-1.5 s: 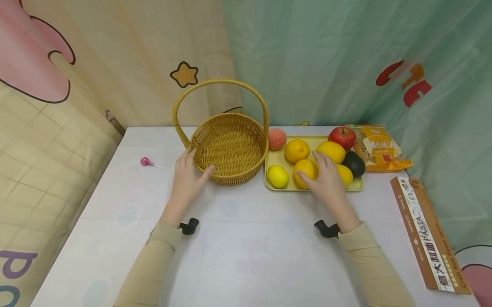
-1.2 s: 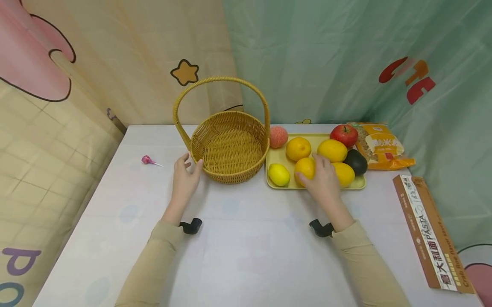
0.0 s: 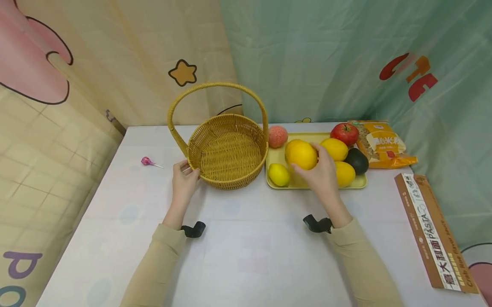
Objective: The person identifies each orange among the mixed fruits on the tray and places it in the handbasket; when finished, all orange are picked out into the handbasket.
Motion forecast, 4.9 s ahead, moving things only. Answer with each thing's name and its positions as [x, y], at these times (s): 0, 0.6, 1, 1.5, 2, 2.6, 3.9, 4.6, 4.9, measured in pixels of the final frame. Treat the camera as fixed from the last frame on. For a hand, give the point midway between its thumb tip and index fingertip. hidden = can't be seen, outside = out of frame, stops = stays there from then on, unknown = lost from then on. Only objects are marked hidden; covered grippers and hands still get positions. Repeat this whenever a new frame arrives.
orange: [302, 156] [229, 155] [209, 157] [208, 161] [215, 157] [210, 155] stops
orange: [294, 147] [294, 147] [294, 147] [294, 147] [294, 147] [294, 147] [284, 153] [286, 148] [278, 144]
right hand: [302, 154] [227, 151] [206, 155] [204, 160] [216, 152] [275, 141] [288, 148] [289, 144] [282, 141]

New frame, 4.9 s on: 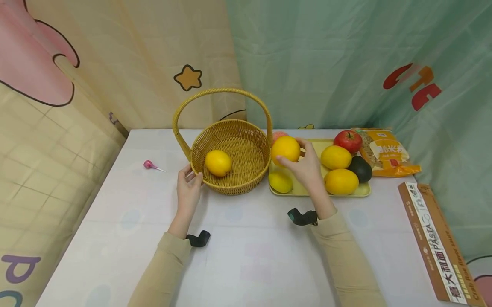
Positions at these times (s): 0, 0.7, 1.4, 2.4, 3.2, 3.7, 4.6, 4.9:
orange: [285, 151] [249, 160] [236, 168] [224, 173] [228, 172] stops
right hand: [286, 147] [246, 158] [232, 168] [220, 171] [231, 164] [262, 165] [336, 168] [338, 173]

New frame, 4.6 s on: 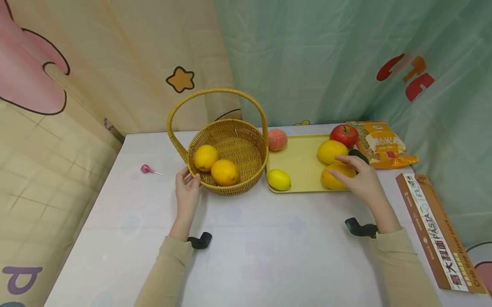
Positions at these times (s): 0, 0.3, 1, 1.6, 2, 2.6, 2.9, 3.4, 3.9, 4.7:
orange: [337, 177] [337, 177] [336, 177] [325, 172] [302, 163] [254, 152] [243, 148] [234, 145] [231, 148] [230, 150]
right hand: [333, 163] [335, 168] [335, 176] [326, 172] [304, 162] [254, 152] [241, 146] [232, 142] stops

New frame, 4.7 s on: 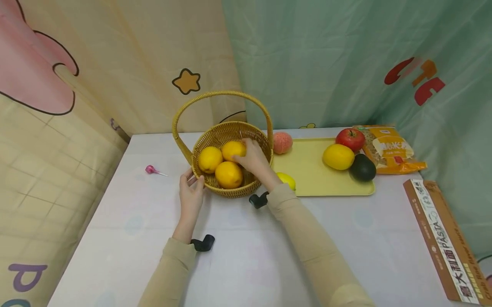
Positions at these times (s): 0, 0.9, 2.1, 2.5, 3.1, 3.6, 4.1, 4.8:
orange: [338, 157] [338, 157] [338, 157] [337, 157] [335, 157] [333, 158] [325, 158] [290, 155]
right hand: [235, 148] [271, 151] [339, 148] [338, 149] [336, 154] [335, 156] [327, 156] [291, 153]

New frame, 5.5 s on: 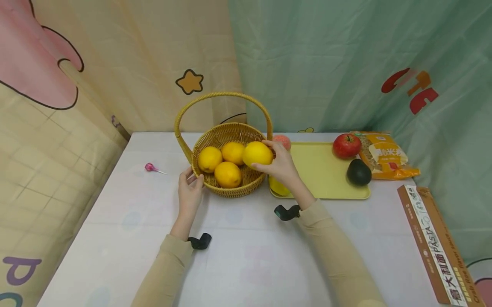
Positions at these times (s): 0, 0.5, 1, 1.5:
orange: [258, 155] [249, 162] stops
right hand: [255, 152] [247, 160] [245, 165] [245, 163]

